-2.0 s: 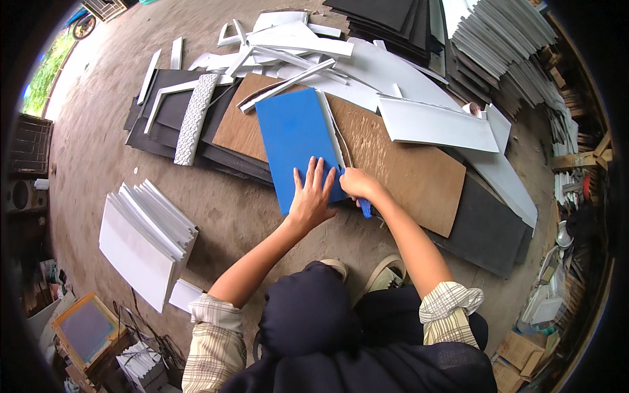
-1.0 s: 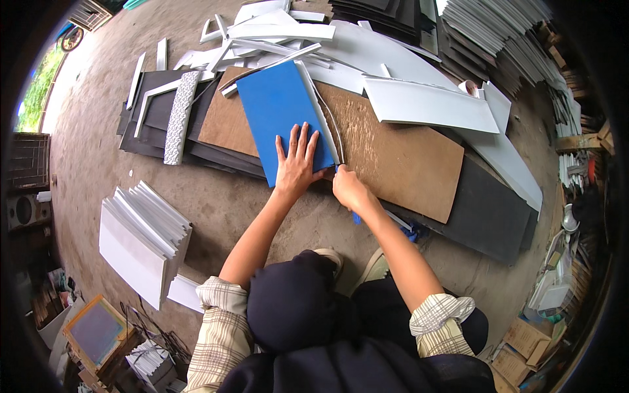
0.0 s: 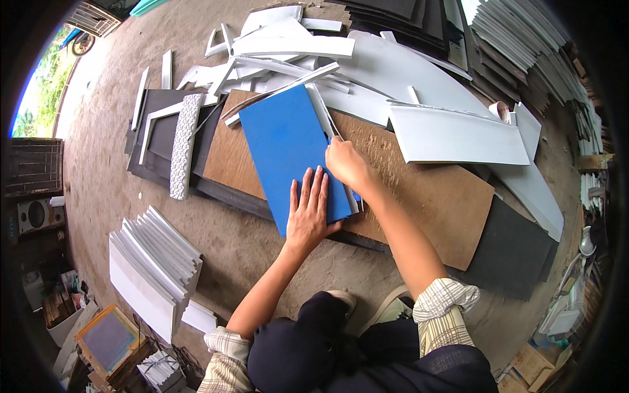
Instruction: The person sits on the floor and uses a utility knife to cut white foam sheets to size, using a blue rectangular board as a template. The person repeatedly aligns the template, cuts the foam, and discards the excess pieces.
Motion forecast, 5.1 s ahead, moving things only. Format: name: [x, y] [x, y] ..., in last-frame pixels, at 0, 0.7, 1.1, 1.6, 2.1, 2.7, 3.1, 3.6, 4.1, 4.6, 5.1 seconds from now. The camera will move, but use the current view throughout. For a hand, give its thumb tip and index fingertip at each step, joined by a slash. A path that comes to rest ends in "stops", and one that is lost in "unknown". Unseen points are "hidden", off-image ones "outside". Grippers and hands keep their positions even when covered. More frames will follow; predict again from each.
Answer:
blue rectangular template board: [292, 154] [292, 161] [294, 160] [288, 158] [248, 150] [241, 173] stops
blue utility knife: [344, 167] [367, 225] [387, 206] [421, 190] [421, 190] [411, 171] [409, 165] [451, 138] [427, 166] [409, 170] [402, 167]
short white foam sheet: [320, 113] [320, 113] [320, 113] [330, 137] [337, 138] [319, 117] [315, 136] [335, 148] [353, 170] stops
left hand: [339, 224]/[322, 175] [342, 214]/[324, 170] [341, 209]/[323, 168] [343, 210]/[324, 173] [297, 190]/[287, 165] [305, 148]/[291, 128] [311, 175]/[287, 143] [341, 154]/[320, 92] [380, 163]/[390, 139] [377, 165]/[391, 135] [374, 168]/[386, 138]
right hand: [330, 147]/[338, 149] [356, 211]/[362, 210] [383, 214]/[388, 214] [357, 193]/[361, 175] [386, 172]/[396, 157] [427, 195]/[433, 187] [423, 183]/[429, 171] [471, 196]/[456, 188] [439, 241]/[435, 226] [421, 249]/[435, 231] [412, 241]/[425, 232]

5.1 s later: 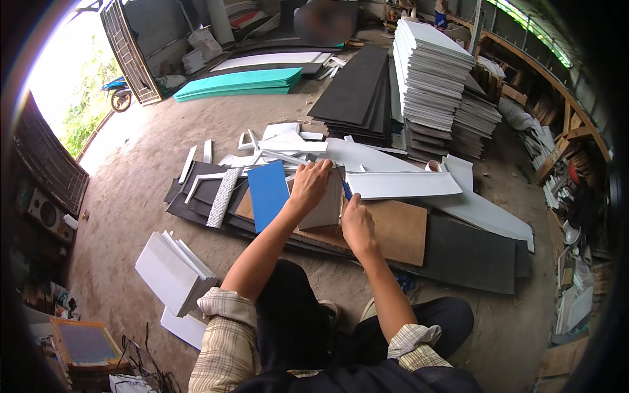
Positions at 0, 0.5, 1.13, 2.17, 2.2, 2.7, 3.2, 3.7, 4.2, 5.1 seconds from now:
blue utility knife: [348, 193] [345, 195] [351, 205] [343, 224] [342, 223] [344, 223] [338, 234] [349, 246] [362, 219] [367, 229]
short white foam sheet: [323, 201] [324, 202] [336, 201] [327, 200] [326, 200] [329, 200] [324, 201] [292, 195] [303, 185] [157, 320]
left hand: [325, 176]/[328, 164] [326, 176]/[328, 165] [343, 179]/[341, 170] [340, 180]/[333, 173] [340, 180]/[332, 173] [338, 181]/[332, 174] [335, 184]/[328, 176] [289, 164]/[277, 159] [263, 190]/[263, 189] [194, 351]/[186, 349]
right hand: [346, 203]/[355, 203] [349, 206]/[353, 205] [349, 217]/[351, 219] [342, 230]/[347, 234] [342, 229]/[348, 233] [343, 232]/[347, 235] [337, 241]/[340, 242] [349, 249]/[357, 249] [361, 230]/[369, 221] [199, 320]/[189, 313]

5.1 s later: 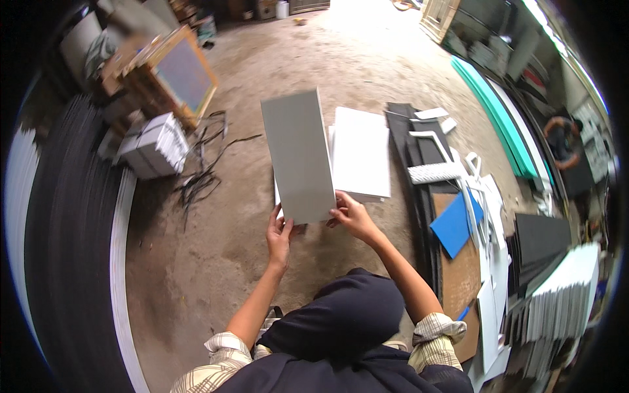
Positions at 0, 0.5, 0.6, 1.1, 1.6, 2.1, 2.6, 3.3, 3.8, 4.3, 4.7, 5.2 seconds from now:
blue rectangular template board: [456, 224] [456, 224] [456, 224] [456, 224] [456, 224] [456, 224] [456, 224] [447, 216] [461, 219] [470, 187] [451, 291] [458, 288]
blue utility knife: [462, 315] [462, 315] [462, 315] [462, 315] [462, 315] [471, 325] [486, 359] [467, 308] [470, 304] [477, 337] [469, 347] [469, 347]
short white foam sheet: [299, 157] [291, 188] [290, 197] stops
long white foam sheet: [488, 324] [488, 324] [488, 324] [488, 324] [488, 324] [488, 324] [493, 326] [463, 305] [473, 303] [490, 313] stops
left hand: [295, 219]/[285, 205] [281, 220]/[274, 212] [273, 216]/[262, 205] [420, 234]/[427, 225] [448, 275]/[451, 273] [471, 285]/[471, 282] [476, 285]/[478, 276] [431, 228]/[419, 212] [446, 225]/[438, 214] [464, 173]/[457, 167] [464, 249]/[457, 241] [451, 257]/[454, 250]
right hand: [335, 211]/[333, 195] [316, 224]/[317, 208] [309, 225]/[310, 210] [442, 258]/[439, 250] [450, 318]/[464, 317] [454, 332]/[467, 328] [472, 362]/[479, 363] [454, 315]/[464, 312] [458, 313]/[468, 310] [465, 342]/[473, 342] [465, 335]/[468, 334] [457, 328]/[468, 327]

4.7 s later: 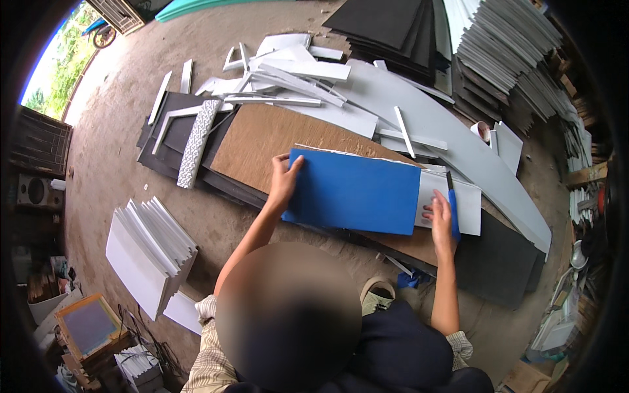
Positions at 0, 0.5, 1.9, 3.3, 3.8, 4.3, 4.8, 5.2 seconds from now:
blue utility knife: [453, 209] [453, 209] [453, 209] [453, 209] [453, 209] [453, 209] [450, 189] [438, 217]
left hand: [298, 156]/[287, 155] [301, 179]/[297, 166] [301, 183]/[301, 163] [281, 180]/[284, 163] [280, 182]/[302, 163] [380, 230]/[400, 196] [390, 226]/[404, 193] [396, 216]/[404, 183]
right hand: [432, 202]/[436, 191] [414, 208]/[425, 188] [415, 205]/[425, 184] [399, 196]/[407, 187] [399, 196]/[409, 191] [401, 197]/[409, 195] [447, 199]/[456, 189] [443, 212]/[429, 224]

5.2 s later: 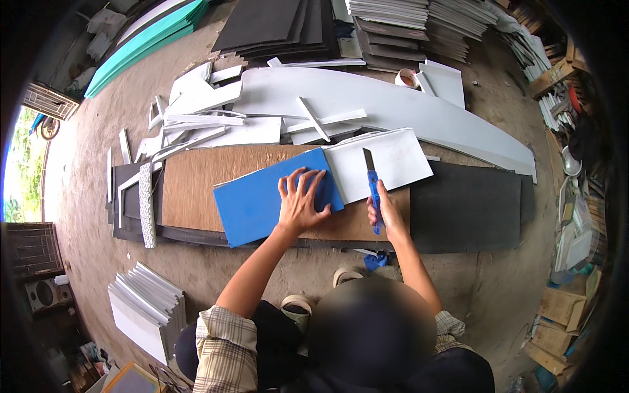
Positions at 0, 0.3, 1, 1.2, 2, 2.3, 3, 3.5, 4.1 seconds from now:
blue utility knife: [374, 192] [358, 187] [327, 155] [326, 154] [335, 170] [339, 183] [349, 212] [342, 180] [349, 225]
left hand: [329, 207]/[322, 172] [335, 206]/[318, 166] [327, 194]/[315, 161] [326, 193]/[315, 161] [322, 191]/[312, 161] unknown
right hand: [378, 183]/[369, 201] [357, 183]/[356, 200] [326, 163]/[333, 157] [326, 161]/[332, 154] [337, 176]/[344, 175] [323, 157]/[328, 155] [347, 214]/[355, 210] [325, 162]/[329, 161] [348, 233]/[355, 225]

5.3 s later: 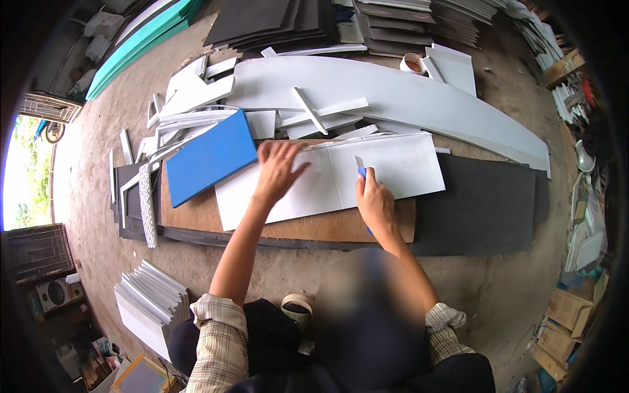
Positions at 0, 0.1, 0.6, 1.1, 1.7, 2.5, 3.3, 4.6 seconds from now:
blue utility knife: [363, 175] [362, 174] [366, 162] [387, 186] [352, 203] [349, 213] [332, 200] [410, 192]
long white foam sheet: [332, 179] [330, 183] [329, 260] [317, 315] [314, 309] [341, 325] [346, 306] [216, 369]
left hand: [302, 161]/[299, 143] [317, 168]/[309, 146] [318, 179]/[308, 157] [322, 190]/[314, 175] [320, 187]/[314, 175] [315, 189]/[312, 182] [301, 196]/[307, 184] [258, 164]/[247, 146]
right hand: [360, 177]/[366, 177] [359, 178]/[365, 177] [362, 171]/[367, 157] [376, 188]/[380, 176] [353, 221]/[359, 215] [353, 226]/[363, 217] [340, 216]/[344, 210] [409, 208]/[415, 207]

